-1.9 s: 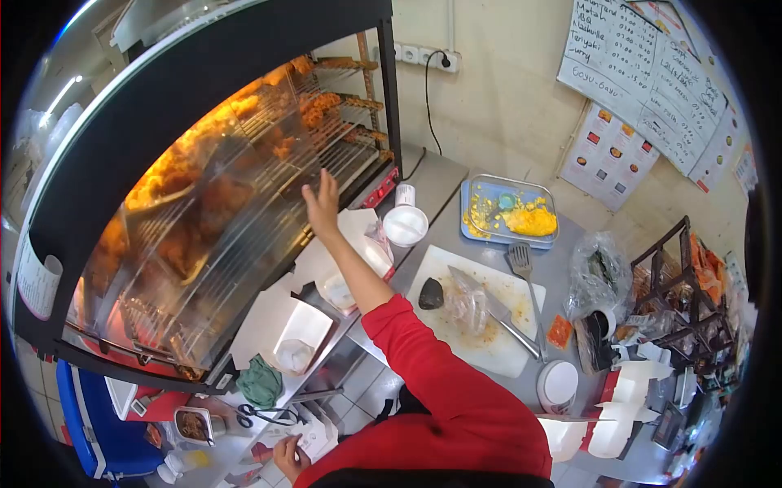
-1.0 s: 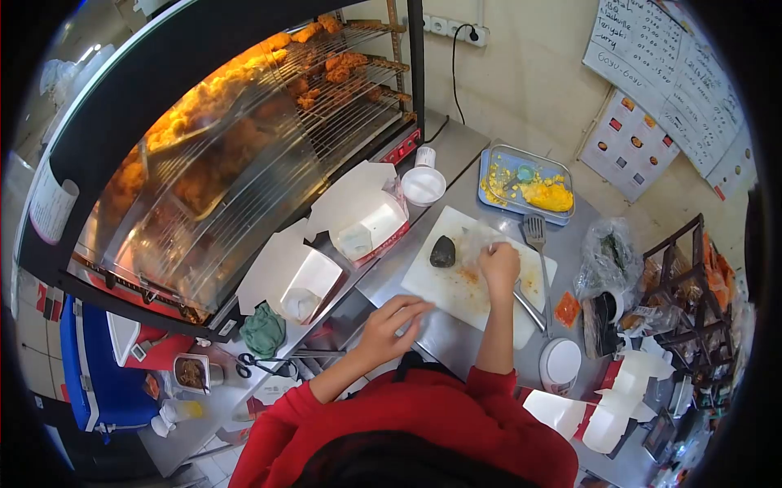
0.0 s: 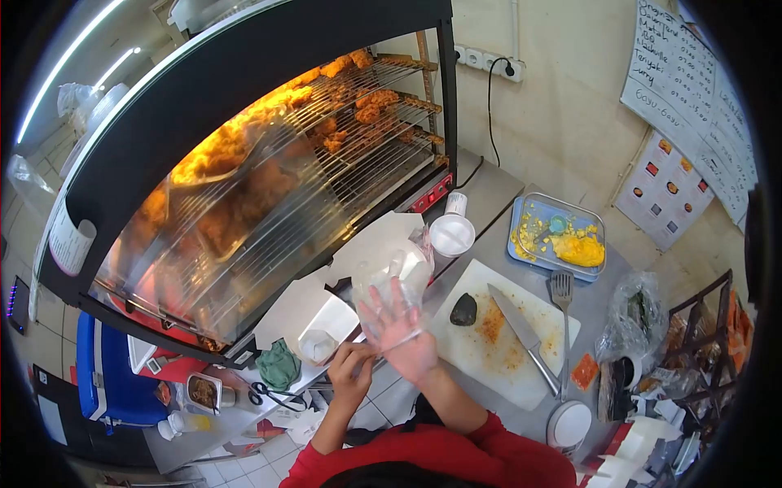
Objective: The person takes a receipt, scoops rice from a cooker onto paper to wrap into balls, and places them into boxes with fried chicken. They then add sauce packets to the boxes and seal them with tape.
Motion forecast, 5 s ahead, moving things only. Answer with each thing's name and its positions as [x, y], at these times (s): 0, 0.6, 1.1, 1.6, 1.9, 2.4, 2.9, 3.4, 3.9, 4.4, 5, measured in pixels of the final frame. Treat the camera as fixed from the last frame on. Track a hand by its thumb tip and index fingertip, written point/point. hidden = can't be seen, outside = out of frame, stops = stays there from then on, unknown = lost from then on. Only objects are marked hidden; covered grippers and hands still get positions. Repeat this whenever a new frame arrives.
rounded fried chicken piece: hidden hidden hidden hidden hidden hidden hidden [443, 188] [409, 257] [404, 271] [404, 271]
angular fried chicken piece: hidden hidden hidden hidden hidden hidden hidden [435, 170] [400, 252] [347, 307] [341, 317]
clear plastic glove: [393, 305] [391, 279] [400, 220] [400, 218] [389, 172] [372, 148] [367, 155] [459, 189] [413, 263] [357, 304] [353, 361]
left hand: [373, 355]/[373, 349] [384, 321]/[385, 316] [399, 296]/[401, 283] [403, 290]/[408, 279] [390, 278]/[397, 264] [374, 289]/[383, 285] [368, 287]/[374, 283] [359, 306]/[367, 303] [371, 340]/[375, 323] [321, 368]/[319, 356] [357, 388]/[323, 368]
right hand: [415, 303]/[381, 289] [408, 262]/[383, 243] [421, 200]/[402, 185] [380, 192]/[389, 171] [367, 168]/[372, 144] [352, 157]/[353, 137] [349, 162]/[350, 141] [428, 161]/[421, 160] [385, 252]/[391, 239] [320, 293]/[322, 296] [325, 348]/[328, 347]

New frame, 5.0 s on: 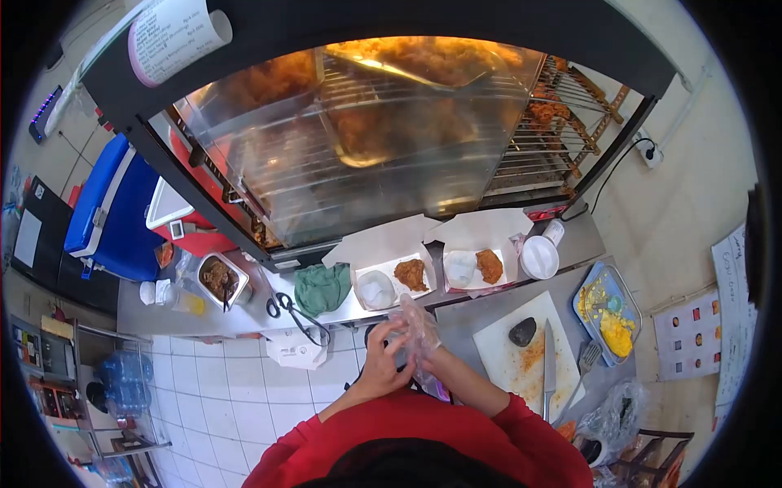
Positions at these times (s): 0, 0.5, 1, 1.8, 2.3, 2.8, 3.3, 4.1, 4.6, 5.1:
clear packet of green garnish: hidden hidden hidden hidden hidden hidden hidden [423, 309] [438, 329] [457, 291]
clear packet of green garnish: hidden hidden hidden hidden hidden hidden hidden [416, 324] [409, 351] [400, 310]
clear plastic glove: [418, 329] [389, 342] [346, 338] [529, 380] stops
left hand: [418, 361]/[405, 332] [388, 352]/[344, 329] [337, 333]/[313, 318] [385, 361]/[383, 366] unknown
right hand: [403, 307]/[398, 304] [366, 334]/[366, 329] [372, 386]/[364, 354] [645, 394]/[646, 392] unknown

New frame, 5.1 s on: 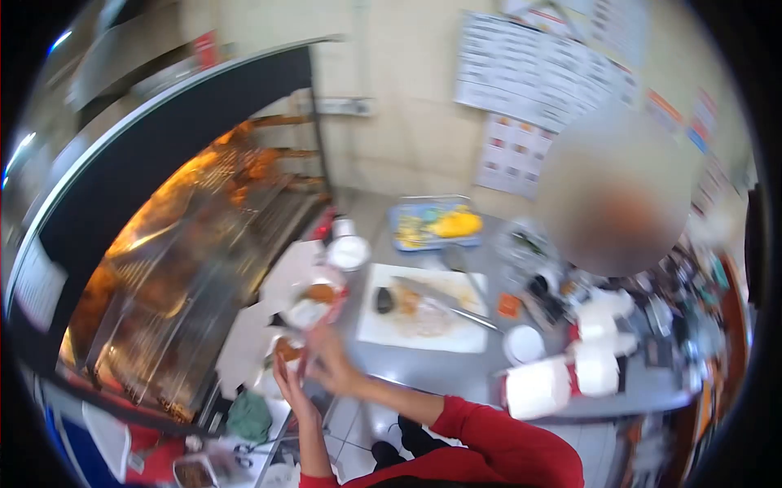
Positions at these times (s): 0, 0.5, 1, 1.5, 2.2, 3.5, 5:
white and red takeaway box: [308, 296] [308, 296] [308, 296] [308, 296] [308, 296] [349, 302] [432, 368]
rounded fried chicken piece: [320, 293] [320, 293] [320, 293] [320, 293] [320, 293] [365, 297] [447, 380]
clear packet of green garnish: [322, 328] [301, 292] [301, 292] [301, 292] [301, 292] hidden [430, 356]
clear packet of green garnish: [301, 375] [270, 360] stops
dark red sauce packet: hidden hidden hidden [616, 248] [457, 316] [340, 302] [446, 387]
dark red and orange sauce packet: hidden hidden hidden [620, 243] [432, 314] [260, 358] [260, 358]
left hand: [288, 370]/[279, 356] [397, 424]/[397, 422] [422, 441]/[418, 442] [422, 450]/[419, 450] [424, 318]/[424, 304] [307, 315]/[306, 312] [405, 333]/[409, 328]
right hand: [308, 370]/[309, 332] [627, 262]/[625, 259] [605, 247]/[610, 239] [622, 243]/[624, 242] [455, 305]/[456, 296] [387, 273]/[384, 269] [463, 333]/[458, 321]

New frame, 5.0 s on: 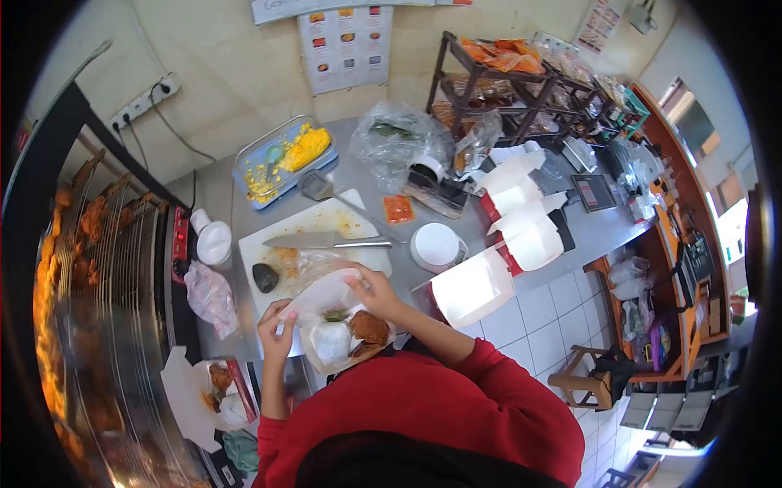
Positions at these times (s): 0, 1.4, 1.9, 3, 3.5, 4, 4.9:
left hand: [290, 314]/[292, 307] [304, 340]/[303, 321] [317, 342]/[291, 321] [303, 328]/[282, 318] [334, 356]/[327, 325] [326, 351]/[336, 324] [347, 352]/[349, 326]
right hand: [350, 282]/[337, 271] [379, 298]/[370, 293] [361, 327]/[337, 302] [361, 353]/[331, 328] [358, 347]/[332, 329] [373, 337]/[335, 330] [448, 186]/[442, 147]

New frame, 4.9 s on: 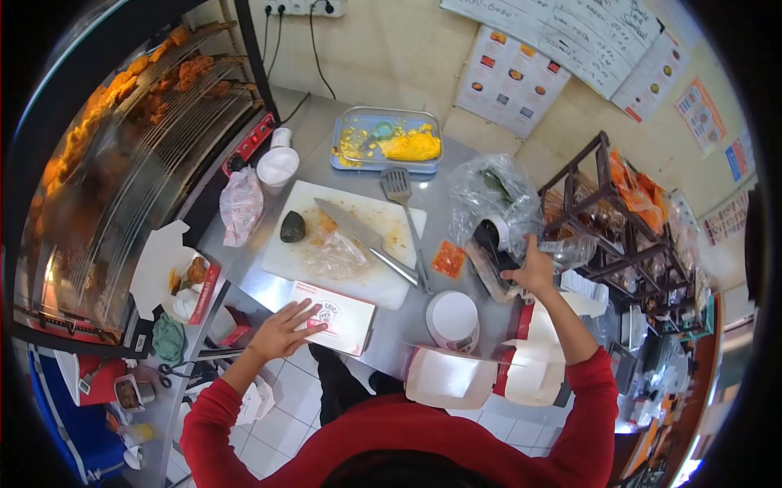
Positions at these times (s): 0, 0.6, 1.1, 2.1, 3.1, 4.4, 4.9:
white and red takeaway box: [332, 318] [326, 318] [326, 318] [336, 319] [356, 313] stops
white and red takeaway box: [181, 282] [181, 282] [181, 282] [181, 282] [179, 279] [304, 299] [317, 303]
black tape dispenser: [495, 257] [389, 196] [389, 204] stops
angular fried chicken piece: [195, 271] [195, 271] [195, 271] [195, 271] [196, 270] [327, 322] [339, 320]
clear packet of green garnish: [181, 282] [181, 282] [181, 282] [181, 282] [179, 282] [307, 300] [319, 299]
dark red and orange sauce packet: [175, 282] [175, 282] [175, 282] [175, 282] [175, 279] [308, 288] [319, 289]
left hand: [306, 343]/[325, 325] [393, 238]/[385, 213] [392, 238]/[383, 223] [318, 345]/[317, 300] [179, 306]/[174, 309] [264, 247]/[277, 244] [280, 254]/[290, 253]
right hand: [505, 276]/[527, 238] [385, 217]/[415, 196] [406, 210]/[405, 214] [326, 351]/[324, 344] [203, 271]/[201, 254] [358, 284]/[368, 294] [372, 278]/[377, 268]

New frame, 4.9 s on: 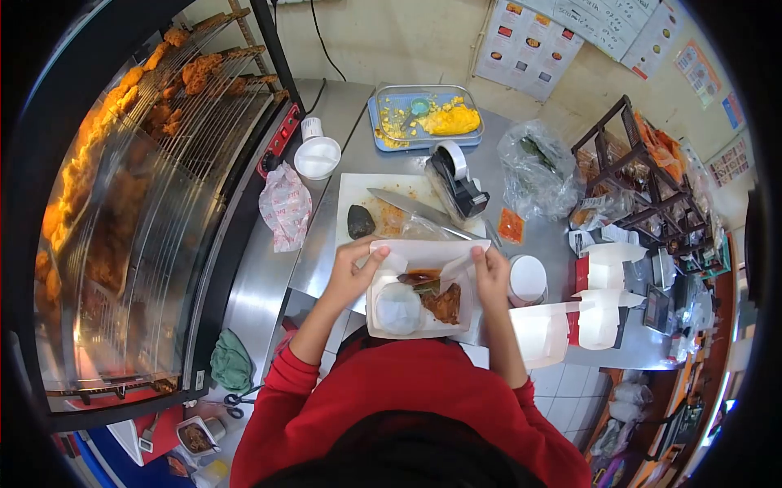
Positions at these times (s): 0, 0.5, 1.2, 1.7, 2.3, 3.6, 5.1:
white and red takeaway box: [433, 293] [433, 293] [433, 293] [433, 293] [433, 293] [433, 293] [561, 309]
white and red takeaway box: [422, 292] [419, 296] [418, 308] [415, 298] [421, 302] [426, 300] [573, 355]
left hand: [387, 249]/[391, 246] [369, 263]/[385, 239] [387, 361]/[386, 285] [392, 320]/[407, 289] [467, 222]/[460, 200] [423, 345]/[430, 285] [564, 363]/[557, 326]
right hand: [468, 256]/[467, 245] [486, 266]/[481, 238] [444, 344]/[455, 291] [443, 330]/[420, 303] [482, 189]/[479, 190] [431, 340]/[429, 333] [599, 393]/[613, 362]

